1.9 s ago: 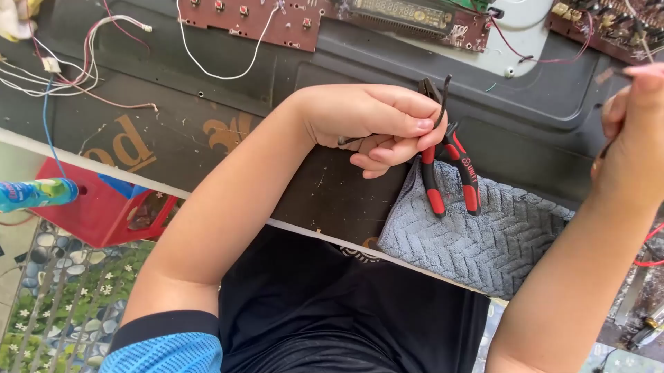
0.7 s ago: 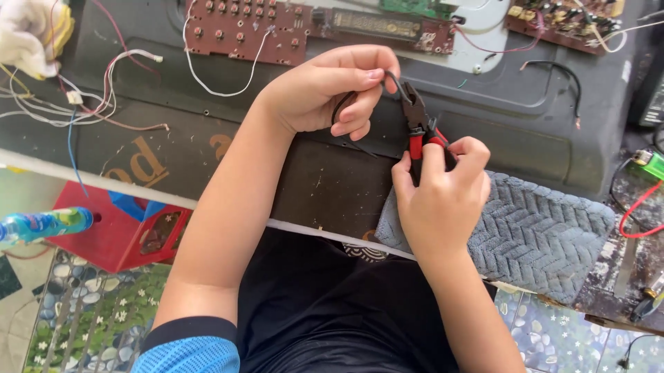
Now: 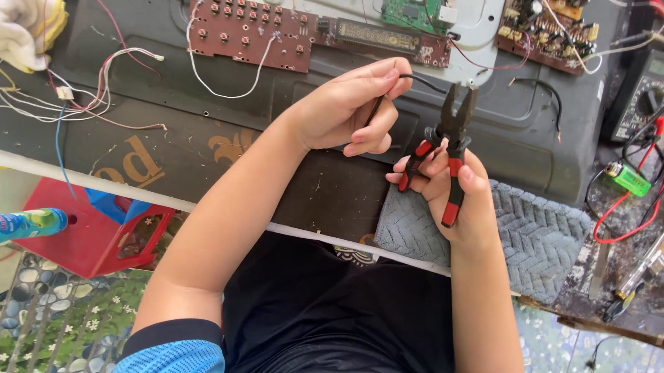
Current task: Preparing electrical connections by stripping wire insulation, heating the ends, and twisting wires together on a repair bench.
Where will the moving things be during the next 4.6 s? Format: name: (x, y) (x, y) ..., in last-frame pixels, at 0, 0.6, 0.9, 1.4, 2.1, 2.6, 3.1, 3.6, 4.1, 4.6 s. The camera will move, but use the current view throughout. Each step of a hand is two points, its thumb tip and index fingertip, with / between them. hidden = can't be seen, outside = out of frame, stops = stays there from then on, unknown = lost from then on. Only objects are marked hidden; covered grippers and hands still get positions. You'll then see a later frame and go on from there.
red and black pliers: (447, 143) (434, 150) (435, 143) (428, 150) (431, 151) (443, 147) (443, 131) (444, 133) (450, 141) (445, 147)
longer black wire: (378, 104) (389, 135) (383, 134) (416, 106) (424, 112) (421, 115) (413, 108) (416, 111) (418, 120) (415, 120)
left hand: (398, 75)/(388, 98) (422, 109)/(422, 124) (411, 94)/(408, 122) (412, 96)/(414, 122) (414, 106)/(409, 140) (413, 112)/(422, 148) (409, 105)/(404, 138) (409, 108)/(400, 140) (412, 119)/(398, 151) (409, 117)/(394, 149)
right hand: (458, 167)/(430, 175) (420, 179)/(429, 186) (430, 175)/(414, 174) (408, 185)/(404, 181) (419, 190)/(404, 185) (437, 174)/(444, 147) (441, 128)/(446, 124) (442, 135)/(442, 132) (428, 146)/(430, 156) (411, 156)/(412, 175)

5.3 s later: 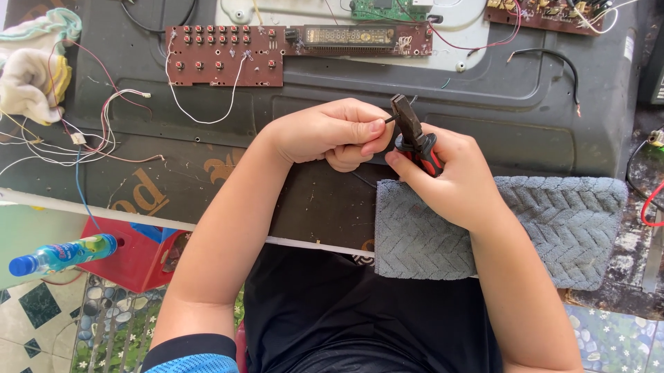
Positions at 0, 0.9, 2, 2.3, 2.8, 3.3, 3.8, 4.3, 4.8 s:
red and black pliers: (417, 144) (420, 133) (423, 130) (422, 142) (418, 145) (435, 143) (447, 121) (449, 114) (433, 123)
longer black wire: (388, 120) (385, 111) (391, 111) (394, 120) (393, 123) (393, 130) (410, 110) (430, 110) (411, 135)
left hand: (383, 121)/(365, 153) (380, 109)/(361, 143) (388, 119)/(370, 146) (388, 127)/(371, 153) (387, 123)/(370, 155) (388, 128)/(368, 160) (405, 113)/(399, 147) (440, 115)/(437, 125) (425, 137)/(400, 172)
right hand: (393, 155)/(399, 171) (406, 155)/(412, 173) (414, 145)/(416, 156) (394, 161)/(395, 157) (385, 165)/(401, 168) (439, 132)/(443, 136) (458, 121)/(455, 120) (453, 124)/(472, 122) (454, 127)/(457, 130)

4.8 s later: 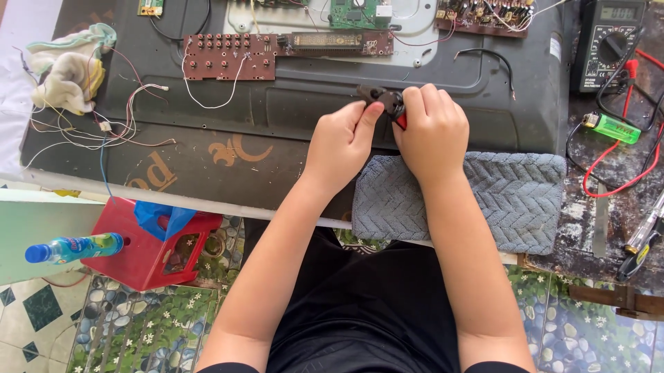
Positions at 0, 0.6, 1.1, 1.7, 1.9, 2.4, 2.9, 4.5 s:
red and black pliers: (392, 105) (389, 150) (375, 132) (365, 123) (363, 121) (374, 124) (380, 126) (656, 344)
longer black wire: (367, 106) (358, 158) (343, 130) (346, 116) (344, 115) (359, 113) (365, 118) (375, 350)
left hand: (376, 105)/(363, 138) (364, 157)/(343, 167) (345, 137)/(344, 149) (343, 121)/(329, 122) (338, 120)/(321, 124) (335, 107)/(329, 129) (350, 126)/(341, 147) (365, 329)/(409, 346)
right hand: (410, 109)/(409, 108) (372, 155)/(378, 160) (364, 141)/(364, 134) (366, 134)/(365, 107) (365, 135)/(364, 109) (357, 141)/(368, 134) (379, 119)/(386, 127) outside

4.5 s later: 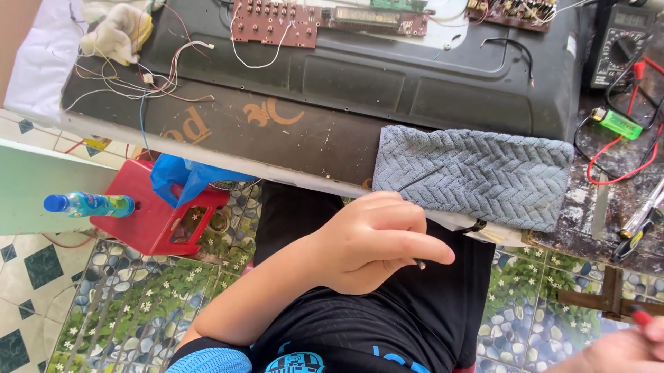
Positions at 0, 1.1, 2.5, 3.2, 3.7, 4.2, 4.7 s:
red and black pliers: (643, 319) (469, 44) (473, 28) (471, 52) (470, 64) (450, 47) (446, 60)
longer black wire: (417, 261) (425, 35) hidden (423, 48) (395, 48) (395, 40) (412, 44)
left hand: (409, 242)/(447, 259) (411, 24)/(410, 36) (421, 194)/(409, 186) (409, 34)/(421, 45) (401, 34)/(401, 50) (403, 27)/(399, 47) (414, 39)/(409, 57)
right hand: outside (483, 24)/outside (506, 4)/outside (444, 51)/(433, 40) (448, 61)/(468, 70) (433, 58)/(450, 74) (439, 68)/(458, 79)

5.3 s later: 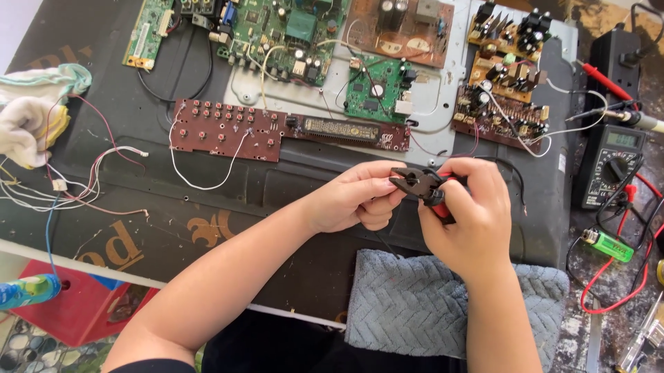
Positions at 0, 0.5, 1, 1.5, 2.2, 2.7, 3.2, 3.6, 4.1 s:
red and black pliers: (436, 191) (428, 191) (423, 190) (431, 184) (428, 185) (425, 184) (425, 187) (427, 183) (422, 179)
longer black wire: (386, 241) (381, 239) (386, 240) (390, 243) (389, 238) (376, 212) stops
left hand: (392, 182)/(397, 201) (388, 182)/(391, 200) (386, 178)/(388, 195) (392, 173)/(389, 195) (388, 175)/(390, 196) (378, 169)/(384, 188) (377, 169)/(383, 187) (380, 167)/(386, 181) (379, 167)/(383, 180)
right hand: (440, 189)/(451, 214) (420, 195)/(437, 209) (407, 203)/(414, 199) (426, 200)/(446, 213) (435, 200)/(441, 204) (433, 193)/(435, 196) (424, 194)/(438, 202) (423, 193)/(440, 201) (424, 192)/(434, 193)

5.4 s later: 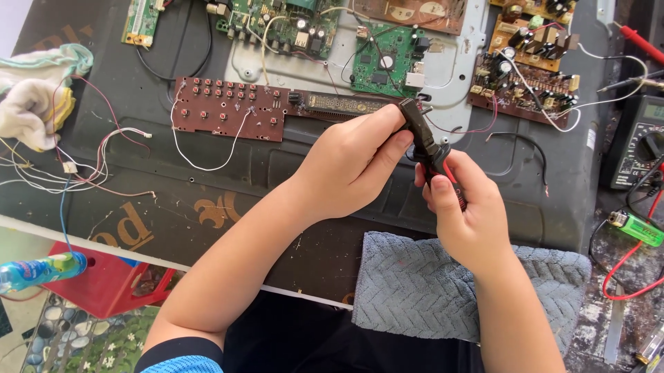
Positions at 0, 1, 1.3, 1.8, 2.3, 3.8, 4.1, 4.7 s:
red and black pliers: (432, 151) (416, 164) (420, 166) (425, 168) (429, 170) (431, 172) (428, 175) (431, 181)
longer black wire: (408, 124) (388, 139) (390, 141) (395, 146) (393, 145) (399, 149) (398, 150) (396, 154)
left hand: (405, 136)/(392, 147) (382, 149)/(377, 158) (381, 152)/(382, 158) (386, 157)/(384, 161) (384, 154)/(388, 159) (389, 158)/(387, 166) (387, 159)/(391, 162) (384, 157)/(385, 182)
right hand: (439, 175)/(428, 181) (420, 182)/(401, 186) (414, 183)/(422, 201) (427, 190)/(466, 214) (422, 190)/(420, 211) (409, 185)/(413, 206) (408, 189)/(405, 203) (412, 194)/(406, 205)

